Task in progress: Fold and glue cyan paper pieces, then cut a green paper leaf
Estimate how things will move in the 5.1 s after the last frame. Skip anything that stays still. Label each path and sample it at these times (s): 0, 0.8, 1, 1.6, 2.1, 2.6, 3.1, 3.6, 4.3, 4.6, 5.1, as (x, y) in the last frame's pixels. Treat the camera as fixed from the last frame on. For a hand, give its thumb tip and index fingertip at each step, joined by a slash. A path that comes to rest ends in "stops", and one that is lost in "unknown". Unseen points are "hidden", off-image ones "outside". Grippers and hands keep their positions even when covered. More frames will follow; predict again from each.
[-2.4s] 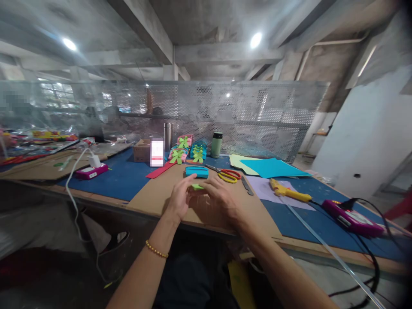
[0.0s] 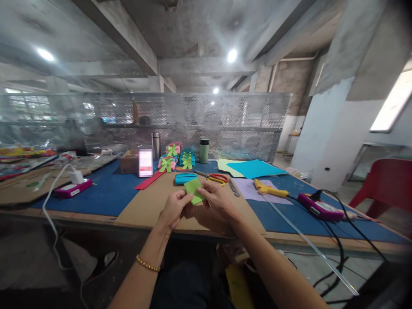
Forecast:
green paper piece: (194, 191) (194, 189) (195, 191) (186, 190) (203, 214) (205, 220) (205, 220) (205, 221) stops
scissors with yellow and red handles: (213, 178) (209, 177) (209, 179) (224, 206) (239, 250) (239, 263) (236, 262) (237, 263) (239, 264) stops
left hand: (197, 194)/(192, 201) (196, 193)/(194, 201) (196, 193)/(193, 201) (187, 191)/(184, 199) (200, 213)/(198, 221) (203, 220)/(200, 231) (203, 220)/(200, 232) stops
right hand: (195, 188)/(201, 195) (216, 181)/(216, 182) (213, 180)/(215, 179) (219, 206)/(214, 196) (240, 252)/(219, 239) (236, 267)/(215, 243) (232, 270)/(214, 245) (234, 278)/(215, 248) (235, 280)/(217, 250) stops

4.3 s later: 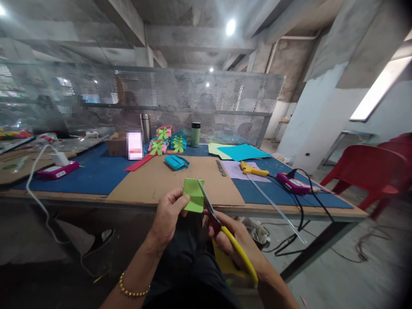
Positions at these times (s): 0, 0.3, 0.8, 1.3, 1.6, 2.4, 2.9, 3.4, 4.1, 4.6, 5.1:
green paper piece: (194, 195) (194, 195) (194, 196) (195, 196) (195, 197) (196, 200) (196, 202) (195, 202) (197, 175) (182, 158) (172, 153)
scissors with yellow and red handles: (220, 226) (220, 226) (221, 226) (221, 228) (222, 228) (223, 229) (225, 231) (225, 230) (222, 195) (203, 156) (208, 162)
left hand: (192, 195)/(190, 203) (192, 195)/(189, 204) (192, 196)/(190, 205) (191, 195)/(189, 205) (193, 196)/(191, 204) (196, 199)/(194, 207) (194, 200)/(191, 210) (193, 200)/(189, 209) (197, 175)/(192, 179) (184, 158)/(181, 162) (173, 154)/(168, 156)
right hand: (214, 235)/(203, 217) (214, 236)/(202, 217) (215, 237)/(203, 218) (213, 237)/(204, 219) (212, 238)/(204, 222) (212, 236)/(208, 228) (214, 236)/(211, 233) (213, 236)/(210, 234) (212, 190)/(210, 191) (203, 157)/(205, 159) (209, 160)/(210, 160)

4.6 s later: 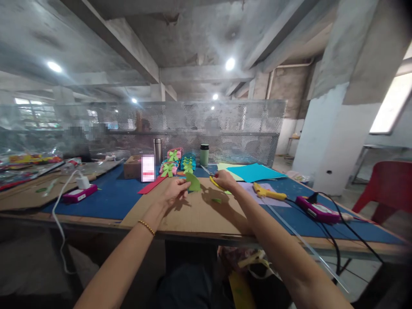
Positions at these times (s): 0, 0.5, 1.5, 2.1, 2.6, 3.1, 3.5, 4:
green paper piece: (192, 182) (182, 176) (177, 174) (179, 175) (182, 175) (179, 184) (184, 184) (186, 188)
scissors with yellow and red handles: (213, 179) (217, 185) hidden (220, 227) (224, 201) (302, 278) (214, 194) (220, 197)
left hand: (195, 182)/(191, 186) (183, 177)/(178, 179) (178, 175)/(173, 177) (180, 177)/(176, 180) (185, 177)/(179, 178) (182, 175)/(181, 178) (189, 180)/(188, 182) (189, 185)/(194, 181)

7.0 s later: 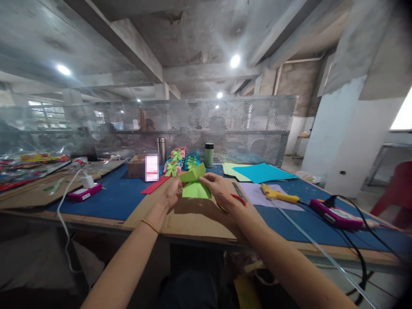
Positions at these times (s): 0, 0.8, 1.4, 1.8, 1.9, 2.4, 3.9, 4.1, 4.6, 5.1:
green paper piece: (194, 183) (193, 185) (195, 186) (192, 184) (191, 184) (190, 182) (193, 211) stops
scissors with yellow and red handles: (232, 199) (232, 199) (232, 199) (232, 199) (232, 199) (219, 199) outside stops
left hand: (184, 168)/(195, 179) (195, 182)/(191, 186) (196, 185)/(193, 188) (193, 183)/(190, 187) (192, 183)/(190, 187) (193, 181)/(187, 187) (191, 212)/(190, 219) (192, 212)/(190, 219) (191, 212)/(189, 218) (191, 212)/(189, 222)
right hand: (198, 178)/(202, 182) (196, 180)/(195, 177) (201, 186)/(200, 182) (202, 180)/(203, 186) (208, 179)/(209, 186) (225, 202)/(227, 202) outside/(229, 265) outside/(231, 273) outside/(231, 279) outside/(232, 284)

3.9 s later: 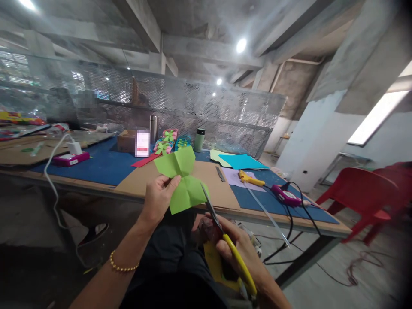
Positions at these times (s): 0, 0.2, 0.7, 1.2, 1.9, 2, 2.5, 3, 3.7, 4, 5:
green paper piece: (182, 179) (183, 178) (182, 179) (183, 179) (182, 177) (182, 177) (185, 178) (188, 180) (190, 182) (190, 182) (190, 188)
left hand: (181, 178)/(179, 185) (181, 179)/(179, 185) (181, 179)/(178, 185) (181, 179)/(178, 188) (181, 177)/(177, 187) (181, 176)/(178, 186) (182, 175)/(180, 186) (186, 177)/(187, 182) (185, 179)/(186, 185) (187, 180)/(189, 184) (188, 184)/(190, 190)
right hand: (216, 245)/(205, 217) (216, 245)/(205, 222) (215, 245)/(205, 225) (214, 245)/(205, 228) (216, 246)/(205, 221) (217, 246)/(206, 224) (222, 246)/(212, 227) (224, 246)/(210, 224) (223, 250)/(210, 229) (223, 248)/(208, 225) (223, 251)/(210, 233)

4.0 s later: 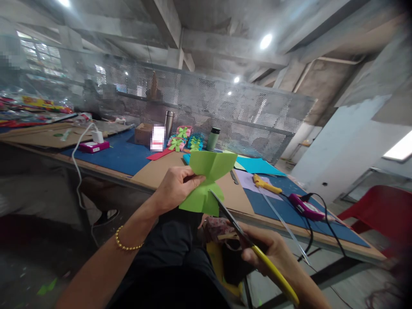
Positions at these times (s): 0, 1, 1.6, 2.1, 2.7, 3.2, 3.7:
scissors with yellow and red handles: (251, 245) (252, 247) (250, 248) (251, 249) (251, 249) (251, 249) (263, 236)
left hand: (206, 178)/(207, 182) (207, 183)/(208, 189) (207, 186)/(209, 189) (209, 186)/(206, 194) (208, 186)/(202, 195) (209, 186)/(204, 194) (201, 175)/(194, 188)
right hand: (240, 254)/(223, 226) (241, 257)/(224, 235) (240, 257)/(223, 235) (240, 258)/(224, 237) (240, 258)/(223, 237) (239, 257)/(224, 240) (251, 240)/(237, 220)

